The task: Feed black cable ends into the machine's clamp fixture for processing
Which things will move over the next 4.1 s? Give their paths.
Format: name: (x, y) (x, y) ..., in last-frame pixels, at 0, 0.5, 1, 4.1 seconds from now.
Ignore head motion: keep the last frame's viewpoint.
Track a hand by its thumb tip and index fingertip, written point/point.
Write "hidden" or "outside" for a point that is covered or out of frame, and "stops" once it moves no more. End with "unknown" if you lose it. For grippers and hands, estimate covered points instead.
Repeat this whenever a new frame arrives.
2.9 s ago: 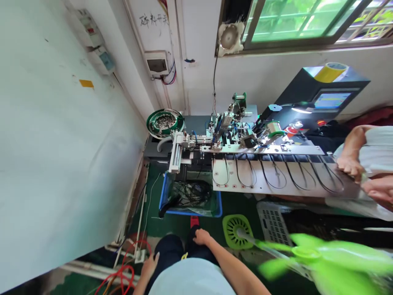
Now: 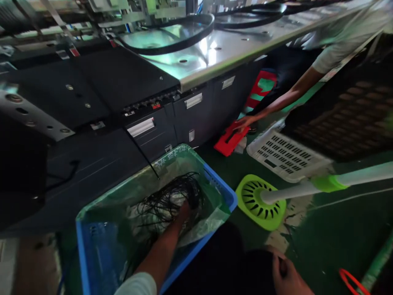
bundle of black cables: (187, 197) (186, 199) hidden (169, 216)
right hand: (275, 257)/(279, 268) (276, 260)/(280, 273) (271, 249)/(275, 258) (232, 210)/(240, 200)

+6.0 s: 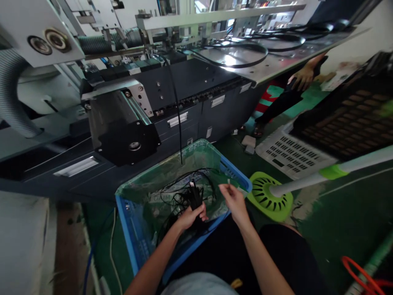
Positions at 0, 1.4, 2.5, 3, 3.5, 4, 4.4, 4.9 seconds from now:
bundle of black cables: (195, 203) (197, 200) hidden (189, 192) (210, 207) (205, 199) (200, 201) (192, 197)
bunch of black cables with metal plugs: hidden (224, 175) (254, 184) (270, 191) (221, 194) hidden hidden hidden
left hand: (204, 205)/(204, 211) (209, 204)/(209, 202) unknown
right hand: (221, 187)/(220, 189) (221, 174)/(216, 179) (249, 184)/(241, 182) (263, 182)/(256, 182) (211, 195)/(208, 198) (202, 208)/(204, 204) (193, 215)/(192, 205) (256, 191)/(243, 197)

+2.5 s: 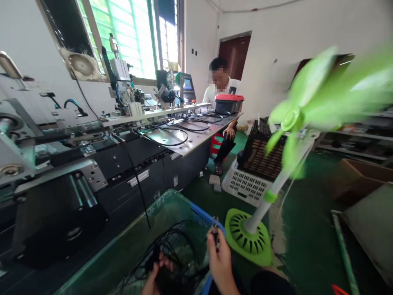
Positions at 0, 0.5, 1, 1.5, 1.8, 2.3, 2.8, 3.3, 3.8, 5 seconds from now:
bundle of black cables: hidden (157, 270) (184, 286) (176, 275) (171, 280) (157, 278) (171, 277) (167, 273) (172, 268) (164, 272)
bunch of black cables with metal plugs: (216, 234) (227, 237) (193, 258) hidden hidden hidden (210, 248) (205, 242) (203, 243) (203, 230)
right hand: (209, 235)/(206, 234) (218, 230)/(217, 231) (181, 264)/(181, 270) (173, 293)/(176, 284) outside/(162, 294) (218, 242)/(213, 253) (192, 248)/(194, 253) (191, 233)/(192, 243) (184, 239)/(186, 244) (194, 226)/(194, 235)

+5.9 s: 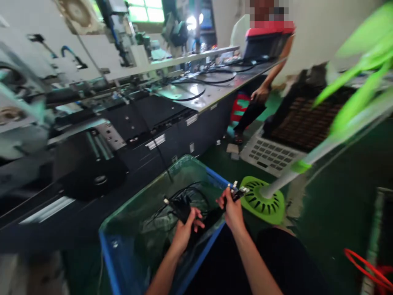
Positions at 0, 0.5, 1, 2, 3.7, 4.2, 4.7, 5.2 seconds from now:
bundle of black cables: (183, 213) (188, 227) (184, 220) (185, 213) (196, 212) (194, 210) stops
bunch of black cables with metal plugs: (235, 197) (193, 214) (224, 204) (199, 226) (212, 205) (214, 205) (227, 195) (222, 196)
left hand: (193, 212)/(198, 216) (200, 222)/(199, 243) (191, 213)/(190, 223) (179, 198)/(196, 205) (210, 218)/(211, 235) (200, 212)/(204, 213) (200, 215)/(204, 224) (201, 217)/(207, 220)
right hand: (225, 188)/(221, 199) (183, 223)/(187, 212) (211, 198)/(211, 211) (185, 235)/(186, 225) (199, 212)/(202, 199) (199, 203)/(199, 205) (220, 185)/(218, 192) (205, 192)/(209, 193)

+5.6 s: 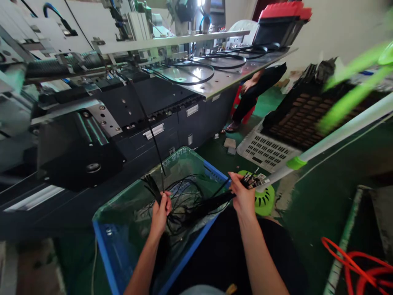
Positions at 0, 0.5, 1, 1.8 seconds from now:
bundle of black cables: (158, 197) (169, 201) (191, 197) (196, 208)
bunch of black cables with metal plugs: (247, 184) (231, 185) (219, 192) (208, 191)
left hand: (167, 193)/(171, 195) (180, 201)/(180, 206) (202, 202)/(200, 196) (200, 211)/(203, 221)
right hand: (230, 172)/(230, 174) (213, 179)/(214, 181) (198, 192)/(200, 193) (191, 199)/(190, 189)

